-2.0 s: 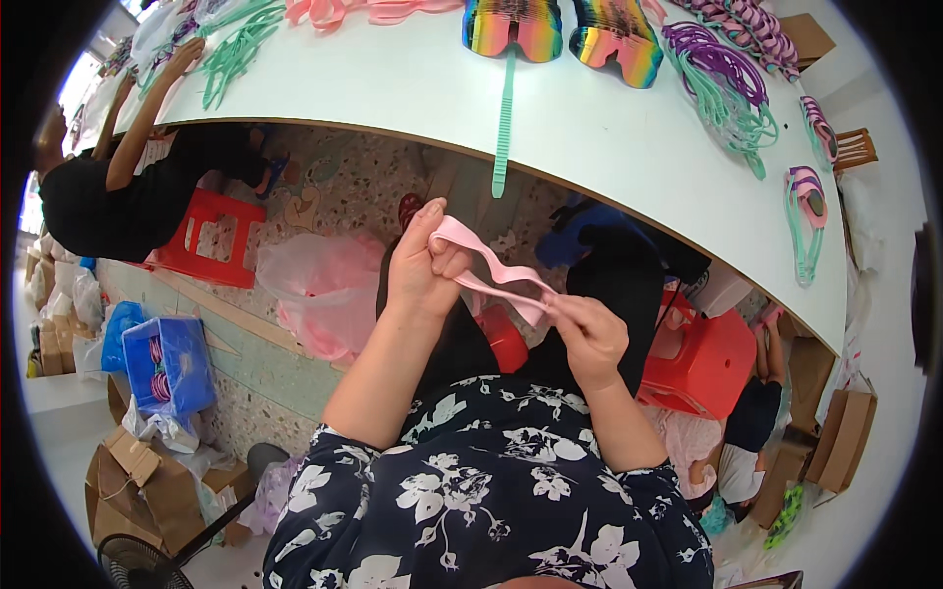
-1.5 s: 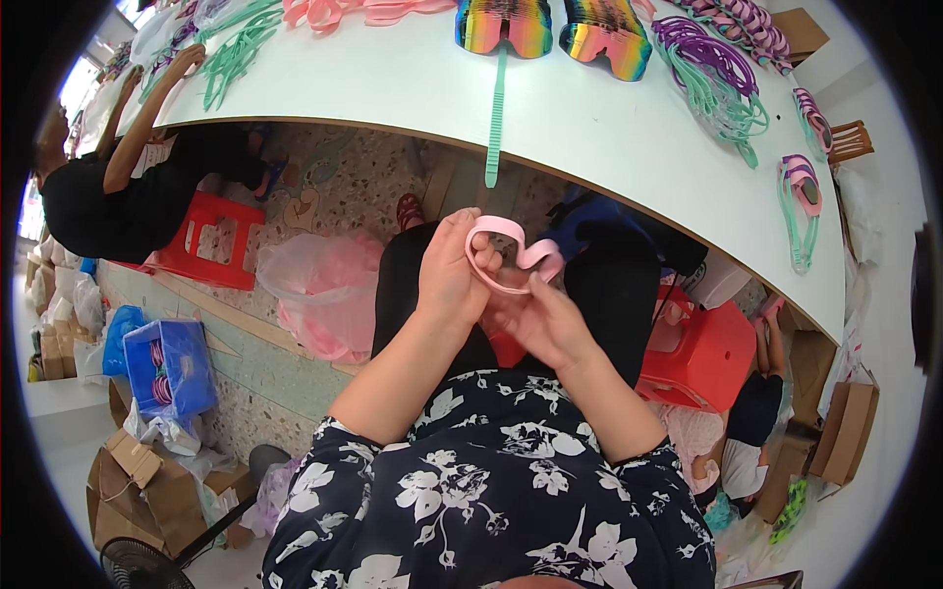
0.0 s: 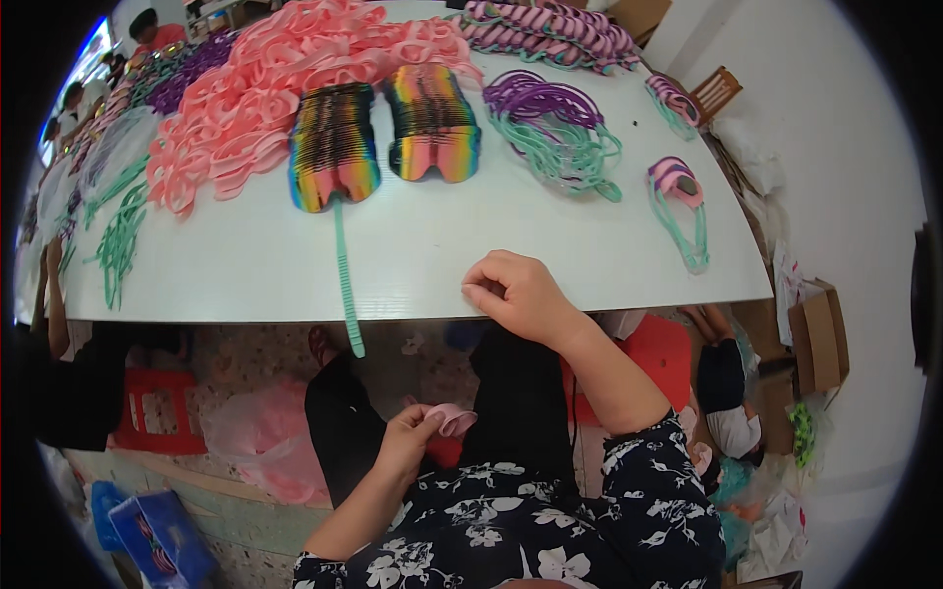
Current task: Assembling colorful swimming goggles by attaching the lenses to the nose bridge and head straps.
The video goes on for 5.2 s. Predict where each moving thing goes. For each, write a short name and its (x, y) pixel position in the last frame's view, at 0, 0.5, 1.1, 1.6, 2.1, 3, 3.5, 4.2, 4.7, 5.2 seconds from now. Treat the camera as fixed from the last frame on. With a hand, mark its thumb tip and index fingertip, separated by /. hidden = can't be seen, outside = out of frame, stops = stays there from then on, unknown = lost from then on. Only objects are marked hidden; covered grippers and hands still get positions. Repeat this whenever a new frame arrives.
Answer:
pink silicone goggle frame: (451, 420) (439, 422) (411, 424) (415, 413) (430, 417) (420, 436) (412, 441) (410, 451) stops
rainbow mirrored goggle lens: (334, 183) (328, 187) (333, 238) (447, 412) (456, 422) (450, 435) (439, 438) (440, 444) (441, 445) (437, 453)
left hand: (440, 412)/(445, 414) (430, 413)/(435, 415) (401, 408)/(408, 412) (394, 392)/(408, 391) (413, 400)/(426, 401) (445, 456)/(429, 412) (451, 469)/(434, 418) (452, 475)/(431, 423) (457, 477)/(434, 425) (452, 484)/(438, 425)
right hand: (472, 290)/(472, 285) (356, 200)/(356, 171) (369, 258)/(372, 219) (467, 430)/(472, 400) (476, 436)/(484, 408) (467, 445)/(470, 418) (461, 455)/(460, 427) (462, 455)/(457, 429) (462, 457)/(458, 430) (457, 465)/(454, 440)

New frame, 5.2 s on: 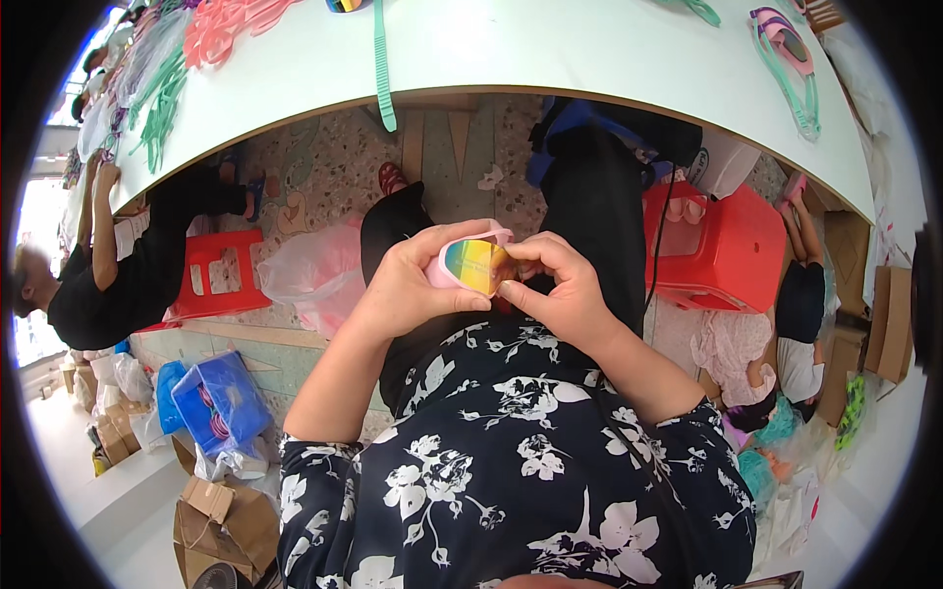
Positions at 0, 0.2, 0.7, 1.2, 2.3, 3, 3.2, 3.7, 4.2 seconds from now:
pink silicone goggle frame: (445, 269) (442, 271) (439, 273) (434, 280) (474, 296) (463, 300) (464, 300) (510, 304) (524, 261)
rainbow mirrored goggle lens: (480, 265) (478, 267) (478, 269) (475, 276) (472, 276) (463, 268) (458, 272) (507, 273) (518, 279)
left hand: (491, 307)/(487, 231) (487, 309)/(484, 237) (488, 313)/(486, 234) (484, 321)/(479, 247) (457, 309)/(465, 241) (460, 304)/(457, 240) (450, 307)/(448, 245) (500, 292)/(486, 244) (493, 285)/(484, 242)
right hand: (507, 289)/(505, 254) (508, 286)/(507, 251) (508, 287)/(507, 251) (515, 293)/(515, 251) (514, 306)/(505, 262) (496, 334)/(496, 265) (497, 334)/(491, 265) (533, 293)/(510, 236) (563, 236)/(523, 245)

